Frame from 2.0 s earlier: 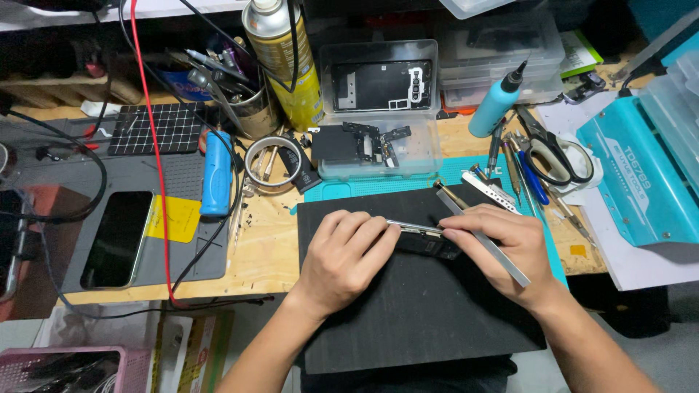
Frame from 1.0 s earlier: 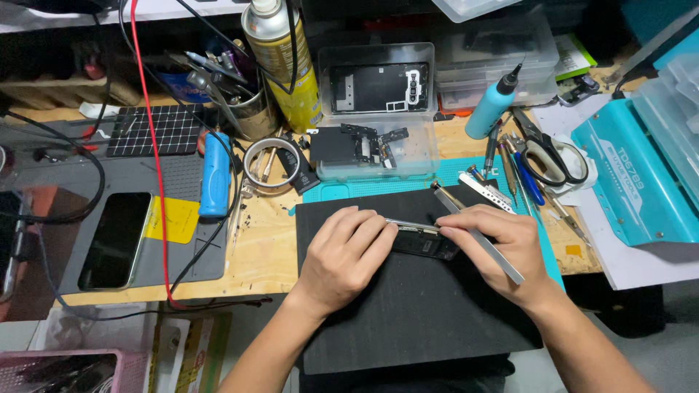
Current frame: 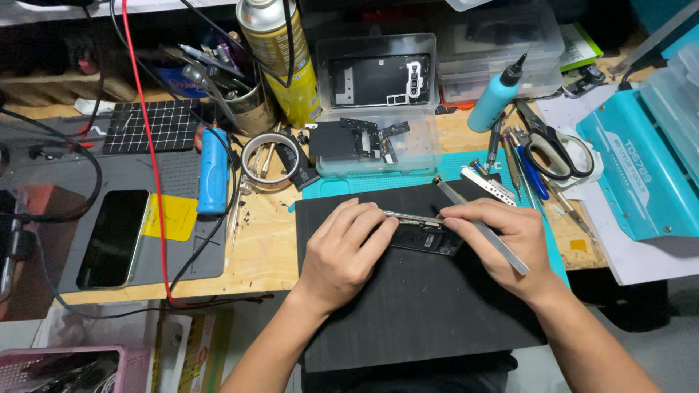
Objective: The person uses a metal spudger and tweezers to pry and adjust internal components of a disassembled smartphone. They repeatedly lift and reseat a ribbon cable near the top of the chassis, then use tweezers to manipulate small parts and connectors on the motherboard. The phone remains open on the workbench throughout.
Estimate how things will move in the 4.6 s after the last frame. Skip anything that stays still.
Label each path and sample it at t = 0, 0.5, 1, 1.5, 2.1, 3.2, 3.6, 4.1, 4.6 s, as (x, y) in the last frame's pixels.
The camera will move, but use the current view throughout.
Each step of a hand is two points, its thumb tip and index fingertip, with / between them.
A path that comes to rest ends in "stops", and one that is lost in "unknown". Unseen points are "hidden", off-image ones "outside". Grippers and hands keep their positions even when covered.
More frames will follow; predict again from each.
flat metal spudger: (484, 229) (493, 217) (531, 203) (500, 222) (491, 226) (497, 222) (497, 231) (497, 246) (498, 239)
left hand: (382, 241)/(391, 218) (392, 233)/(404, 211) (396, 224)/(388, 216) (396, 233)/(385, 226) (398, 232)/(387, 224) (395, 231)/(387, 223) (397, 231)/(389, 225) stops
right hand: (452, 222)/(449, 212) (467, 213)/(457, 199) (497, 196)/(487, 184) (471, 215)/(471, 206) (463, 214)/(466, 214) (467, 211)/(467, 213) (470, 217)/(474, 219) (470, 229)/(476, 232) (471, 226)/(475, 229)

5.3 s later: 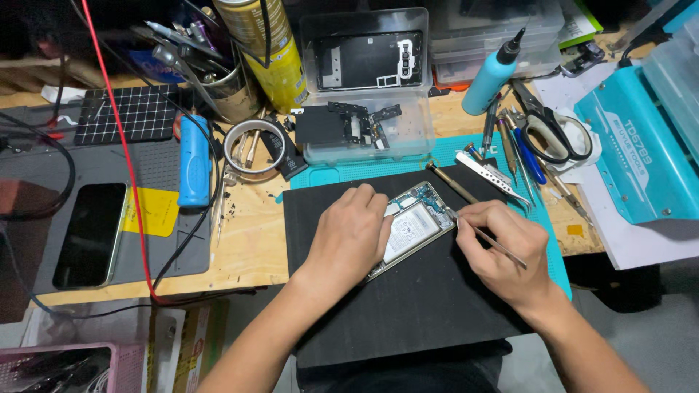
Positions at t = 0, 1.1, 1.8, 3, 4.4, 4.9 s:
flat metal spudger: (488, 240) (496, 229) (465, 243) (454, 246) stops
right hand: (462, 220)/(470, 223) (467, 216)/(470, 217) (444, 230)/(448, 224) (447, 244)/(439, 227) (439, 236)/(441, 227) (447, 249)/(439, 231)

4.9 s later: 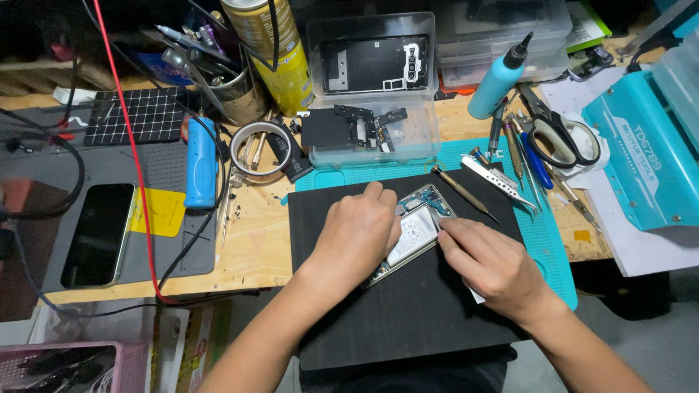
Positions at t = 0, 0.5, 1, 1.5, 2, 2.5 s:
flat metal spudger: (457, 255) (460, 259) (476, 266) (543, 210) (515, 146) (517, 146)
blue phone motherboard: (411, 202) (411, 203) (410, 203) (386, 186) (423, 219) (431, 237)
left hand: (394, 216)/(384, 213) (395, 223)/(384, 213) (392, 225)/(383, 212) (395, 185)/(391, 171) (412, 219)/(430, 224) (420, 235)/(443, 234)
right hand: (452, 254)/(445, 235) (451, 251)/(447, 237) (453, 248)/(458, 240) (541, 186)/(506, 201) (469, 164)/(452, 156) (465, 169)/(454, 162)

